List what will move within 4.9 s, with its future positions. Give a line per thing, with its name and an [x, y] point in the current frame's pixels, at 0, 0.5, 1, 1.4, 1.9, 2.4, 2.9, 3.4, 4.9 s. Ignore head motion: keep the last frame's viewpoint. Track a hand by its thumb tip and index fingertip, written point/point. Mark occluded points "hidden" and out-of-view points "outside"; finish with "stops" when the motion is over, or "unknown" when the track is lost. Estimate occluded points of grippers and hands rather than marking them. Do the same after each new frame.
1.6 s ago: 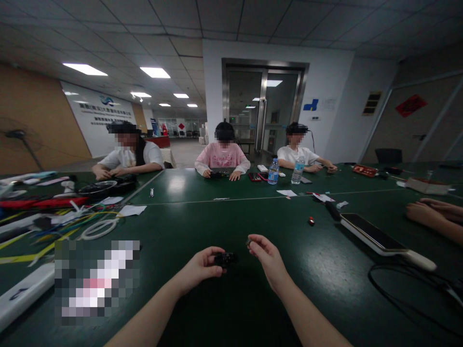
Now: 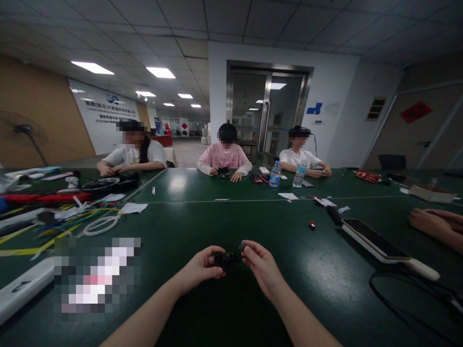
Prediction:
tiny square metallic piece: [242, 248] [230, 258] [228, 264] [227, 258] [226, 259] stops
right hand: [245, 248]/[242, 243] [230, 264]/[228, 255] [230, 273]/[225, 264] [232, 268]/[228, 252] [233, 266]/[226, 260] [234, 267]/[227, 253] stops

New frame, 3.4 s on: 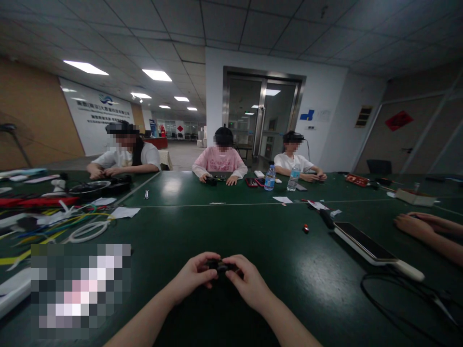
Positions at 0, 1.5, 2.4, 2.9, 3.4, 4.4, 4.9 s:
left hand: [218, 273]/[220, 259] [219, 281]/[221, 263] [218, 284]/[222, 266] stops
right hand: [229, 273]/[221, 263] [226, 274]/[222, 260] [226, 277]/[222, 264] [226, 278]/[222, 264] [226, 279]/[222, 265] [224, 284]/[221, 274] [227, 268]/[227, 260]

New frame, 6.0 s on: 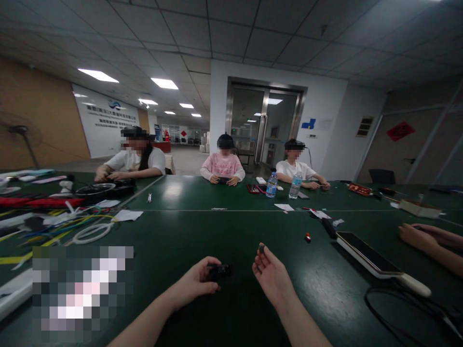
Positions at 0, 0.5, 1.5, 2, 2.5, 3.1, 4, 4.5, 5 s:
tiny square metallic piece: [261, 249] [223, 278] [222, 279] [223, 274] stops
left hand: [218, 289]/[220, 266] [220, 290]/[223, 270] [219, 285]/[221, 267] [218, 283]/[220, 264] [219, 279]/[220, 265] [223, 277]/[219, 272] [222, 279]/[220, 273] stops
right hand: [264, 248]/[260, 246] [225, 284]/[223, 275] [227, 282]/[220, 276] [230, 282]/[225, 266] [229, 283]/[225, 266] [225, 292]/[220, 273] stops

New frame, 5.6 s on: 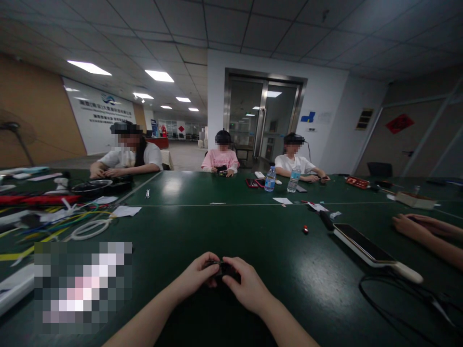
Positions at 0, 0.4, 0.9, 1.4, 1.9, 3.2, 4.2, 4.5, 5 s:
left hand: [221, 265]/[220, 264] [218, 275]/[219, 253] [219, 274]/[221, 259] [220, 273]/[221, 261] [220, 275]/[221, 261] [221, 282]/[222, 263] stops
right hand: [225, 278]/[220, 259] [228, 268]/[226, 253] [227, 271]/[225, 256] [228, 270]/[225, 260] [228, 272]/[221, 263] [225, 277]/[222, 261] [225, 277]/[220, 265] [226, 277]/[221, 265] [225, 280]/[220, 269]

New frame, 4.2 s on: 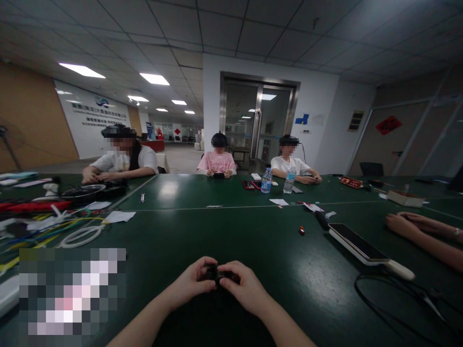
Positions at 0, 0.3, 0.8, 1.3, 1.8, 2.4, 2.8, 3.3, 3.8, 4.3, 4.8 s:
tiny square metallic piece: [220, 275] [221, 273] [221, 276] [220, 277] [220, 276] [223, 267] [243, 249] [243, 249] [218, 275] stops
right hand: [222, 282]/[217, 270] [223, 282]/[218, 269] [221, 284]/[217, 274] [222, 286]/[218, 275] [222, 284]/[216, 274] [226, 271]/[222, 262] [246, 250]/[244, 243] [247, 248]/[244, 244] [220, 281]/[215, 271] [221, 281]/[217, 266] [225, 276]/[218, 268]

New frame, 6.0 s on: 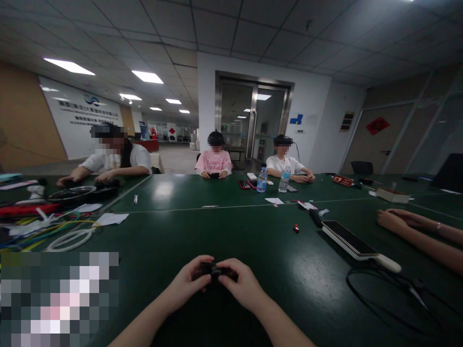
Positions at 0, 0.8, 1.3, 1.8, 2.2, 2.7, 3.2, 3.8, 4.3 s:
left hand: [211, 278]/[214, 261] [210, 279]/[212, 261] [210, 275]/[213, 259] [211, 280]/[213, 266] [210, 279]/[210, 264] [212, 282]/[212, 268] [212, 291]/[215, 269] stops
right hand: [221, 278]/[216, 265] [222, 278]/[218, 261] [223, 275]/[218, 261] [223, 276]/[217, 263] [222, 275]/[216, 264] [217, 279]/[213, 270] [218, 285]/[213, 277] stops

